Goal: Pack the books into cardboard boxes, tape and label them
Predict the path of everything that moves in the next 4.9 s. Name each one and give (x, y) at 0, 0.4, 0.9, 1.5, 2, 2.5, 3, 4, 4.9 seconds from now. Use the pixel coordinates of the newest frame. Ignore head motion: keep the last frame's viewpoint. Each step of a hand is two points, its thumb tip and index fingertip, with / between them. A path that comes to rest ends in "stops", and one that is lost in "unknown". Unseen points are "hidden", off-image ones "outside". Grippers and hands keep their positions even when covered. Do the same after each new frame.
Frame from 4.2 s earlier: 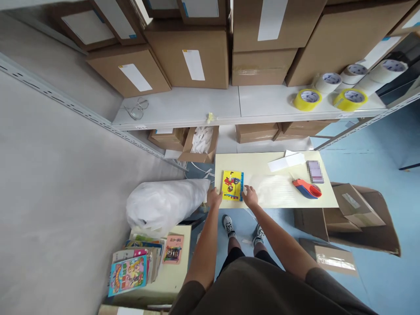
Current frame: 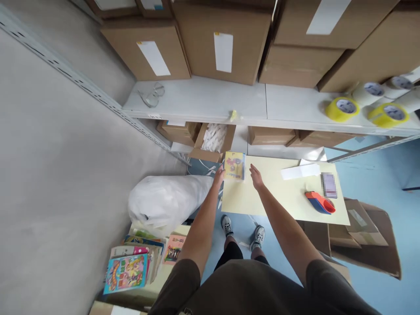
cardboard box with white label: (115, 310) (115, 310) (115, 310) (115, 310) outside outside outside (241, 189) (248, 169)
left hand: (224, 169)/(224, 164) (226, 182)/(222, 175) unknown
right hand: (249, 167)/(250, 163) (261, 175)/(257, 166) (246, 215)/(235, 200) outside outside outside outside (320, 235)/(313, 219) (287, 212)/(284, 195)

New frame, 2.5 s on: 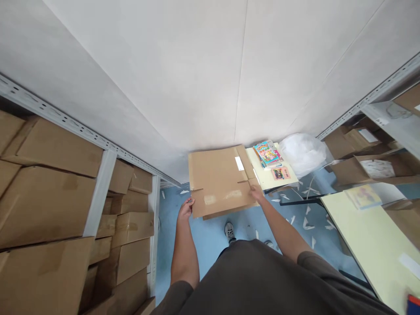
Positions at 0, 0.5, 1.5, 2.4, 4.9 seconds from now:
cardboard box with white label: (222, 180) (229, 178) (366, 198) (381, 200) (395, 231)
left hand: (197, 199)/(193, 199) (203, 203)/(200, 198) (350, 191)/(345, 183) (393, 187)/(384, 183) outside/(419, 202)
right hand: (248, 193)/(245, 187) (269, 194)/(266, 186) outside (403, 246)/(415, 240) outside

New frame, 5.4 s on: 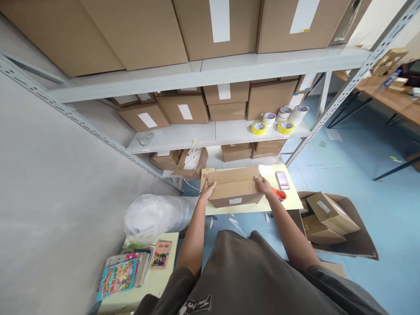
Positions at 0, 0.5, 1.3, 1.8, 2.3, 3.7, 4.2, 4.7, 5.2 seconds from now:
cardboard box with white label: (234, 186) (235, 185) (236, 188) (240, 194) (240, 196) (240, 192) (246, 191) stops
red and blue tape dispenser: (280, 194) (280, 194) (280, 194) (280, 194) (280, 194) (273, 191) (280, 175) (254, 189) (254, 190)
left hand: (215, 180)/(211, 176) (217, 177)/(214, 171) (217, 184)/(212, 176) (222, 189)/(217, 184) (225, 192)/(220, 189) (227, 187)/(222, 183) (232, 186)/(225, 180) (233, 186)/(224, 181) (229, 184)/(223, 178)

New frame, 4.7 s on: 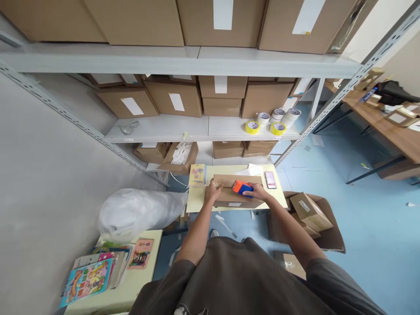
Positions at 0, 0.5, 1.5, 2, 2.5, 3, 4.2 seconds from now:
red and blue tape dispenser: (243, 188) (243, 190) (242, 186) (247, 186) (241, 185) (241, 185) (290, 191)
left hand: (223, 184)/(214, 178) (219, 182)/(213, 175) (222, 180)/(221, 181) (204, 182)/(204, 182) (206, 185)/(204, 188) (209, 186)/(209, 187) (220, 181)/(217, 183)
right hand: (242, 193)/(247, 192) (243, 194)/(247, 193) (239, 190)/(245, 188) (243, 188)/(252, 187) (238, 188)/(245, 186) (237, 187)/(244, 184) (283, 191)/(290, 191)

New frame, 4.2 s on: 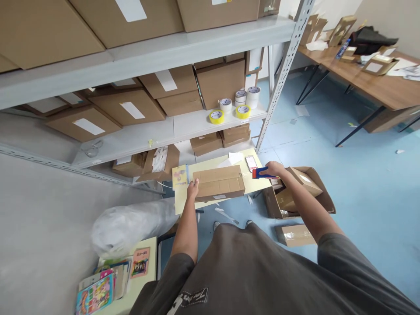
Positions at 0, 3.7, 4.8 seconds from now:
cardboard box with white label: (219, 184) (209, 178) (211, 173)
red and blue tape dispenser: (262, 172) (250, 186) (250, 186)
left hand: (197, 179)/(196, 181) (189, 186)/(180, 178) (204, 192)/(200, 195)
right hand: (258, 174)/(265, 173) (236, 170)/(235, 159) (221, 171)/(217, 157)

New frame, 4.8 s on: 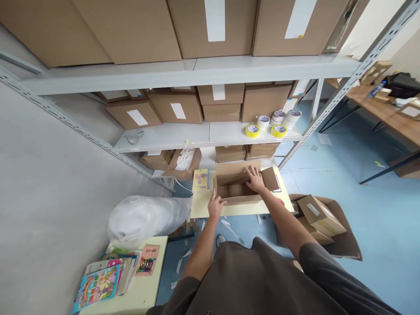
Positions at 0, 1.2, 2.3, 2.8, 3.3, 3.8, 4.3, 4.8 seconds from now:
yellow picture book: (201, 179) (201, 179) (202, 180) (198, 185) (181, 177) (207, 168) (248, 176) (245, 187)
translucent foam wrap: (201, 180) (201, 180) (201, 180) (197, 186) (180, 179) (206, 170) (248, 179) (245, 186)
cardboard box with white label: (238, 183) (243, 186) stops
left hand: (227, 201)/(223, 202) (231, 204)/(226, 193) unknown
right hand: (248, 183)/(245, 168) (238, 172)/(237, 164) (204, 190)/(205, 185) unknown

